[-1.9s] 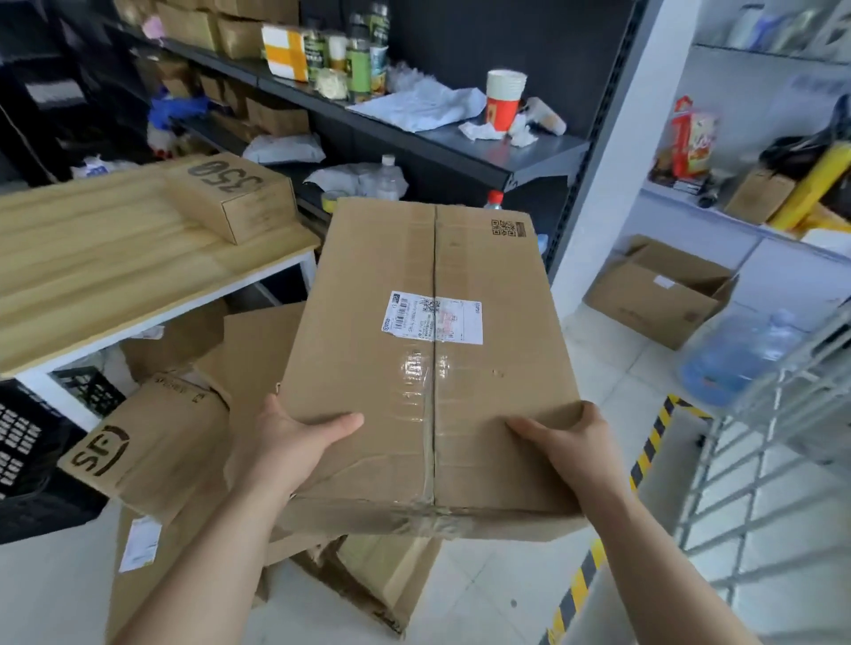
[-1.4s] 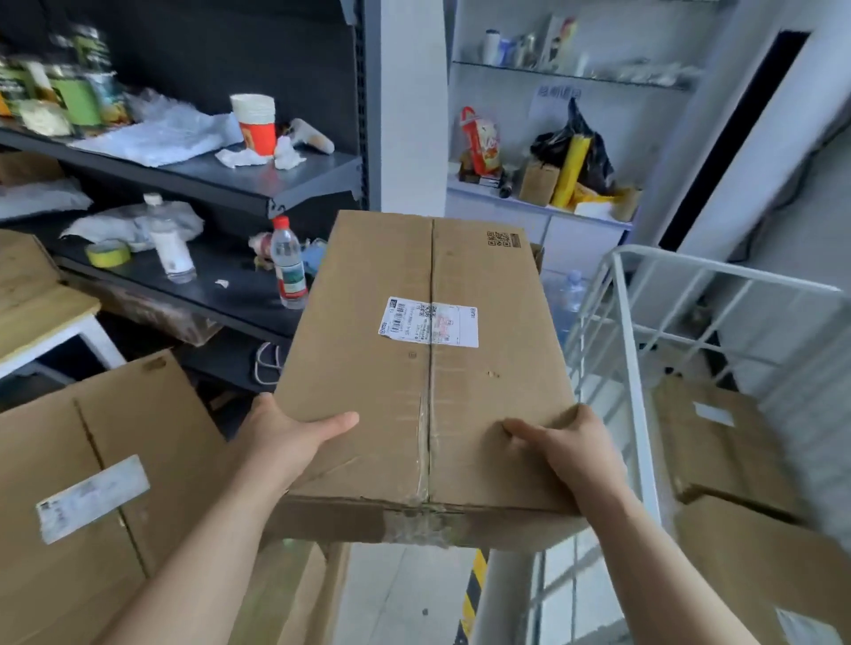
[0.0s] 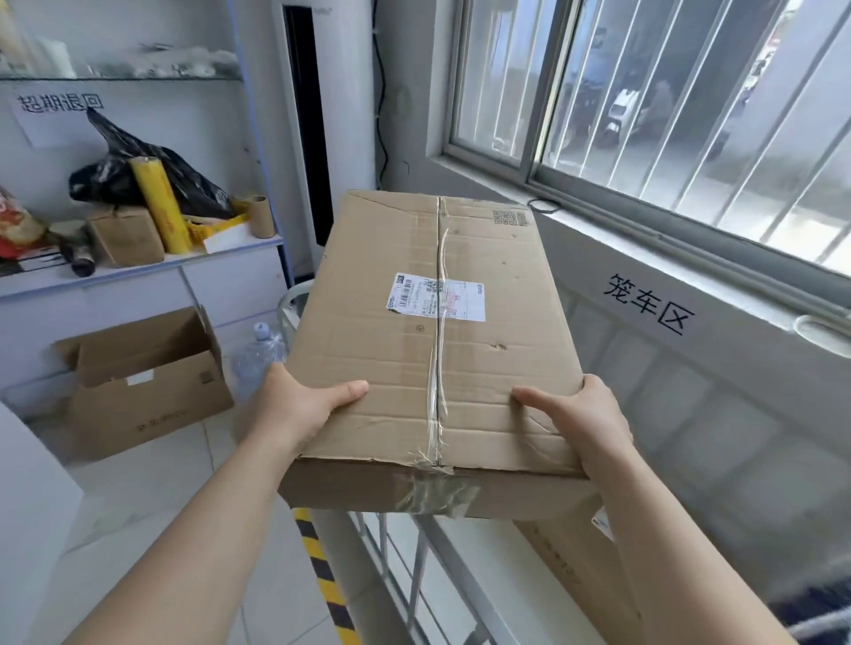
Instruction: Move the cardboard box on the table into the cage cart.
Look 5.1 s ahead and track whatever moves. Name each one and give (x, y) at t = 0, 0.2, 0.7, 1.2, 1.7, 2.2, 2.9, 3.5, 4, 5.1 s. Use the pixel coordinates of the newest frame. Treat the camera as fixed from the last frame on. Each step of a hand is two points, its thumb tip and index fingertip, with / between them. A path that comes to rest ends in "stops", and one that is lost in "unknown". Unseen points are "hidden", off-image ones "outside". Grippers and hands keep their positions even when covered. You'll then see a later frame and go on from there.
large cardboard box with red-stamped label: (439, 339) (461, 305) (467, 279) (444, 307) (429, 344) (424, 376) (413, 405) (403, 421) (405, 392) (405, 392)
left hand: (372, 378)/(308, 378) (405, 332)/(347, 337) (428, 303)/(386, 314) (417, 329)/(384, 346) (408, 369)/(375, 386) (406, 406)/(377, 421) (401, 433)/(373, 453) (400, 456)/(370, 462) (413, 405)/(407, 396) (494, 417)/(495, 415)
right hand: (514, 386)/(557, 389) (527, 347)/(564, 354) (519, 315)/(552, 325) (489, 327)/(513, 335) (467, 355)/(484, 359) (461, 390)/(475, 389) (450, 410)/(464, 405) (443, 436)/(454, 421) (450, 402)/(456, 390) (523, 443)/(567, 440)

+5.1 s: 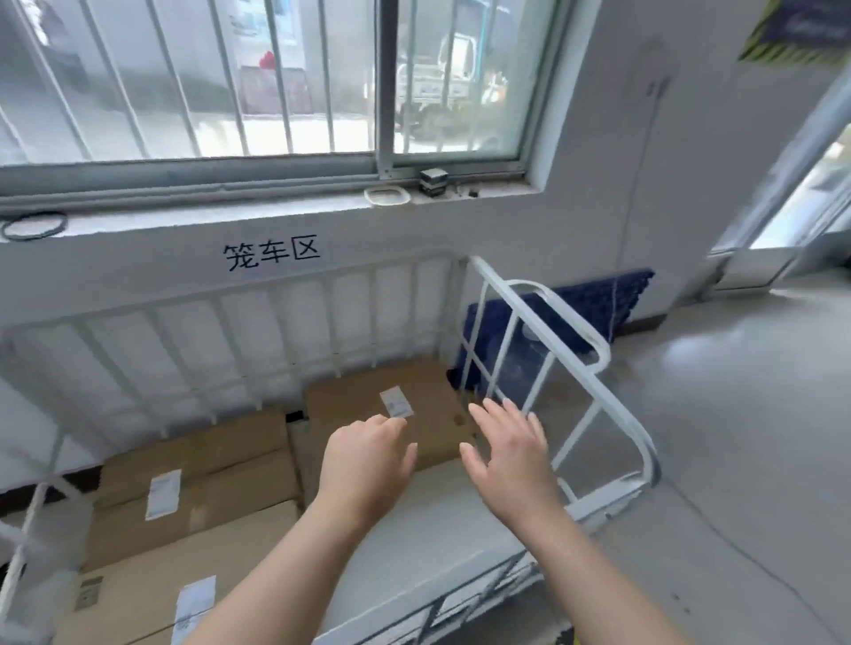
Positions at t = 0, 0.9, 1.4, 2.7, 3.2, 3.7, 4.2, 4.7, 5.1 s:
left hand: (413, 452)/(398, 450) outside outside outside outside outside outside outside outside
right hand: (463, 434)/(468, 393) outside outside outside outside outside outside outside outside

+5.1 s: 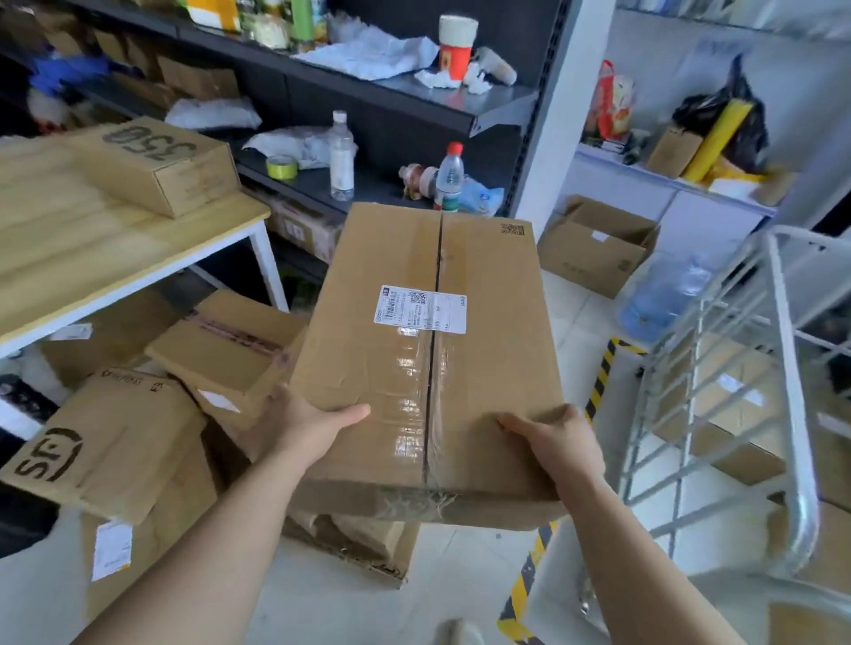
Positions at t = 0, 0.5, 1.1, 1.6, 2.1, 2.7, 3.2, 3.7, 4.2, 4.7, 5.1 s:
large cardboard box with white label and brown tape: (431, 352) (701, 320) outside outside outside outside (806, 514) (767, 518) (746, 521) (758, 526) (758, 526)
left hand: (372, 403)/(296, 394) (622, 358)/(531, 336) outside/(829, 332) outside outside outside/(758, 463) (784, 517)/(710, 488) (742, 535)/(681, 504) (712, 548)/(665, 511) (758, 520)/(741, 495) outside/(839, 447)
right hand: (501, 408)/(543, 417) (804, 410)/outside outside outside outside outside outside (821, 574)/(847, 596) (792, 588)/(827, 606) (816, 556)/(828, 548) outside

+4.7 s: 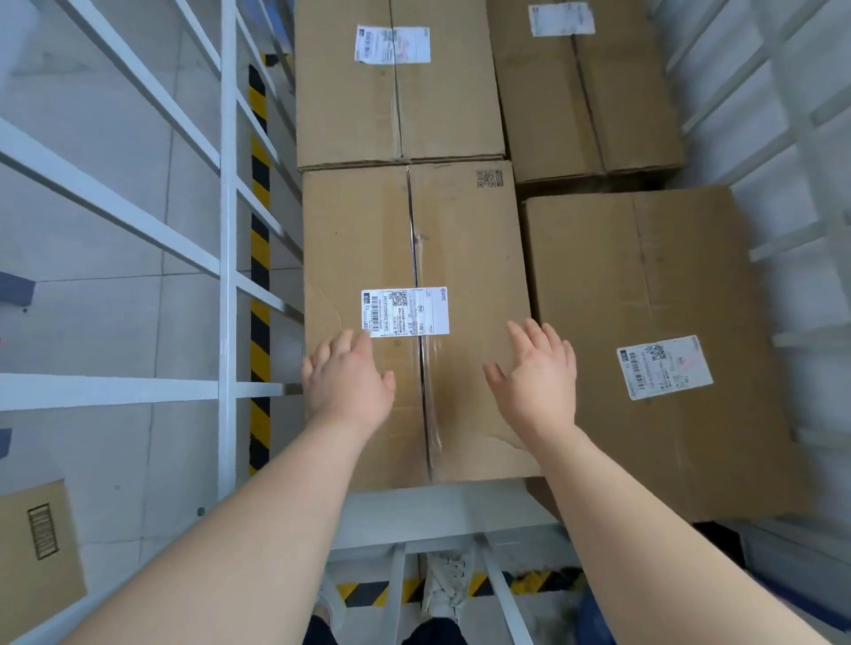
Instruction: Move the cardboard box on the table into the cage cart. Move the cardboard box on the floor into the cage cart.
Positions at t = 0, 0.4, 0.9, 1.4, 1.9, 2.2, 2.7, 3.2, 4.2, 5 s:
left hand: (390, 361)/(363, 321) (377, 236)/(334, 164) unknown
right hand: (491, 357)/(513, 319) (491, 242)/(511, 168) unknown

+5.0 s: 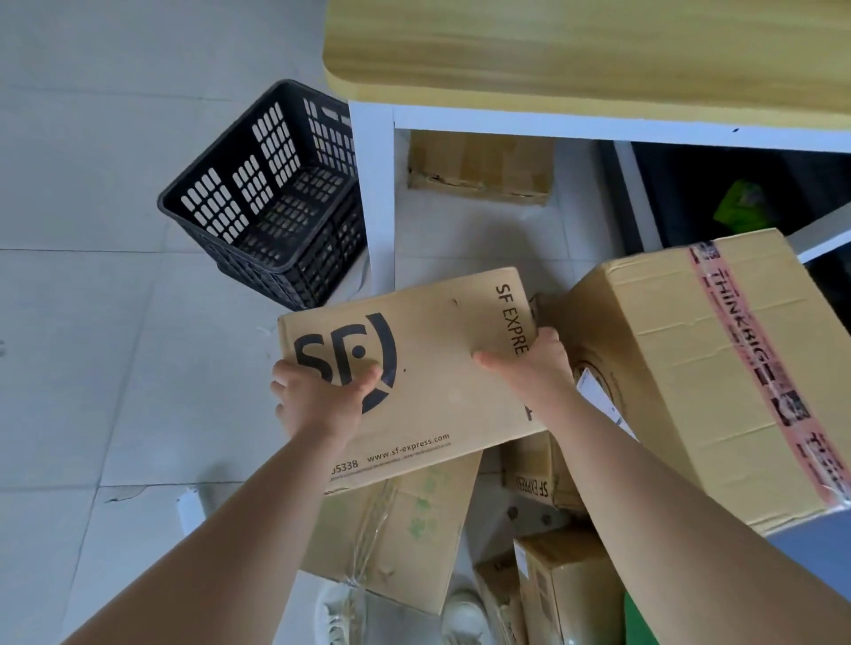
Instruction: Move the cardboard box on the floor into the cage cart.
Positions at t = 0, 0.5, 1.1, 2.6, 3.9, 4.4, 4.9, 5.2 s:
small SF Express cardboard box: (415, 375) (436, 303) (693, 298) (760, 270) stops
cardboard box with green text and red 40: (392, 525) (392, 525) (392, 525) (392, 525) (394, 458) (364, 534) hidden hidden
left hand: (377, 361)/(302, 369) (394, 376)/(132, 359) outside/(841, 305) (503, 504)/(462, 441) (347, 521)/(294, 481) (311, 599)/(227, 546) unknown
right hand: (472, 354)/(526, 338) (649, 345)/(727, 283) outside (623, 532)/(671, 511) (413, 535)/(448, 535) (419, 598)/(465, 588) unknown

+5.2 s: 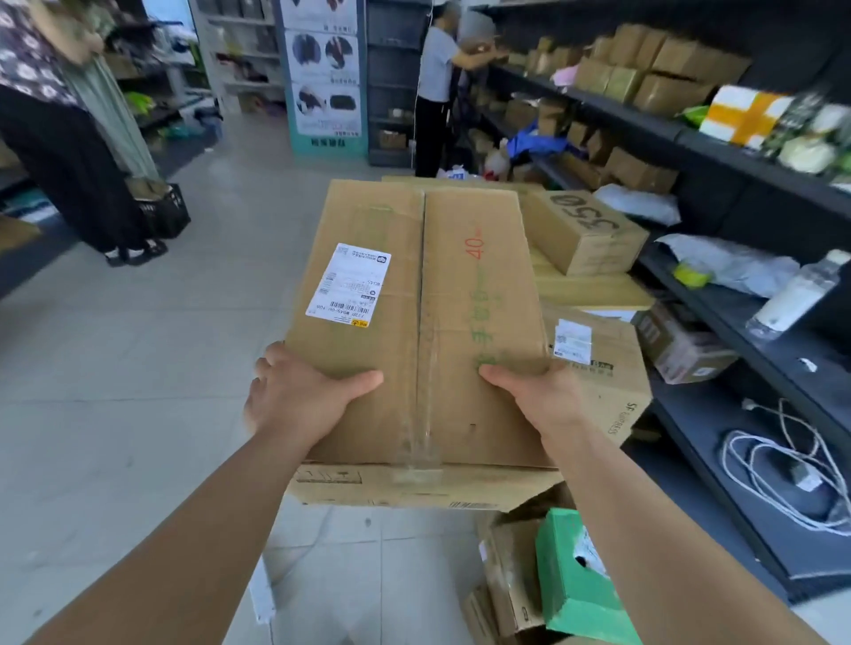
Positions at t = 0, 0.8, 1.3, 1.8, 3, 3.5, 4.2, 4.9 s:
cardboard box with green text and red 40: (423, 332) outside hidden hidden hidden hidden hidden hidden
left hand: (381, 370)/(289, 350) (794, 354)/(643, 283) outside unknown
right hand: (477, 366)/(515, 367) outside unknown

